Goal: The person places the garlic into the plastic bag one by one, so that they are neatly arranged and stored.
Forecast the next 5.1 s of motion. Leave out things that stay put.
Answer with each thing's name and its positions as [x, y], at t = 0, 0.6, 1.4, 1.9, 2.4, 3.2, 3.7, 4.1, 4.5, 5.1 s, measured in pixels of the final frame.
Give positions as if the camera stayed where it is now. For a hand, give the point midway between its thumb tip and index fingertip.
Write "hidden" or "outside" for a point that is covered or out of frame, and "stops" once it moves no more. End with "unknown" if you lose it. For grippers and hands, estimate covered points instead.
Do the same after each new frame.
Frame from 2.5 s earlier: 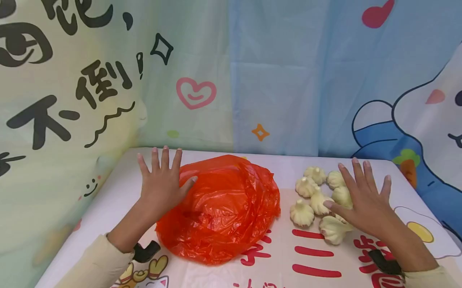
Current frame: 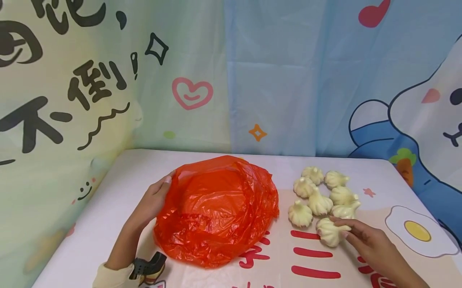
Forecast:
white garlic bulb: [330, 232] [324, 225] [271, 211] [246, 204] [226, 189] [207, 182] [204, 178] [198, 179] [194, 179] [193, 184]
right hand: [336, 225] [333, 216] [282, 203] [255, 194] [236, 180] [219, 173] [215, 170] [209, 175] [208, 176] [221, 177]

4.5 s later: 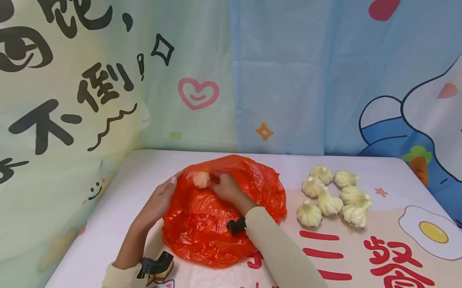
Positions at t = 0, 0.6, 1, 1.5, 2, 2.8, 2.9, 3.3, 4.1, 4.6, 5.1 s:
white garlic bulb: [309, 214] [309, 214] [309, 214] [309, 214] [309, 214] [309, 214] [309, 214] [309, 215] [306, 214] [298, 207] [280, 199]
right hand: [215, 175] [228, 177] [238, 179] [271, 182] [304, 190] [309, 200] [309, 199] [309, 204] [309, 202] [302, 195] [287, 188]

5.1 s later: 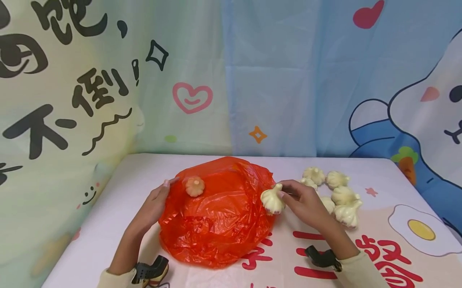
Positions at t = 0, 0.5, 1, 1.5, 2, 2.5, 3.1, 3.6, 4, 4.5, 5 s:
white garlic bulb: [272, 199] [252, 192] [233, 186] [224, 184] [219, 180] [217, 180] [217, 181] [219, 177] stops
right hand: [280, 189] [261, 182] [243, 175] [233, 174] [229, 171] [227, 171] [227, 171] [232, 165] [237, 170] [260, 186] [283, 198]

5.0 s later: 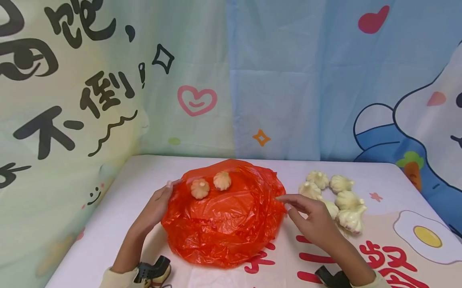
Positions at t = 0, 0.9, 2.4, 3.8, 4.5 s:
right hand: [286, 201] [350, 210] [362, 205] [361, 211] [355, 204]

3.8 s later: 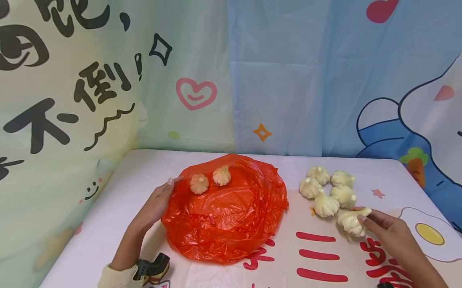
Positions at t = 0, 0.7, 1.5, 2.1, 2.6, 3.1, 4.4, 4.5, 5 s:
white garlic bulb: [352, 222] [347, 212] [321, 202] [293, 188] [276, 183] [261, 178] [238, 175] [238, 176] [234, 176]
right hand: [362, 209] [357, 202] [331, 190] [300, 179] [284, 174] [268, 169] [246, 167] [246, 167] [239, 168]

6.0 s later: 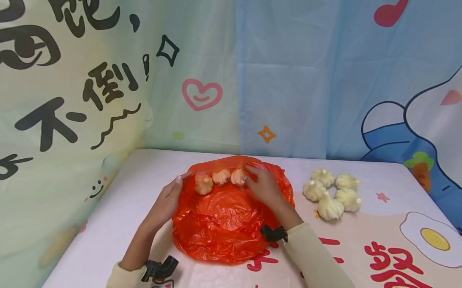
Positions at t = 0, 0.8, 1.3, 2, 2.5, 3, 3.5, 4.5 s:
white garlic bulb: [331, 208] [331, 208] [331, 208] [331, 208] [330, 208] [327, 213] [319, 210] [281, 196]
right hand: [249, 170] [282, 186] [317, 189] [328, 191] [329, 199] [325, 201] [316, 197] [281, 186]

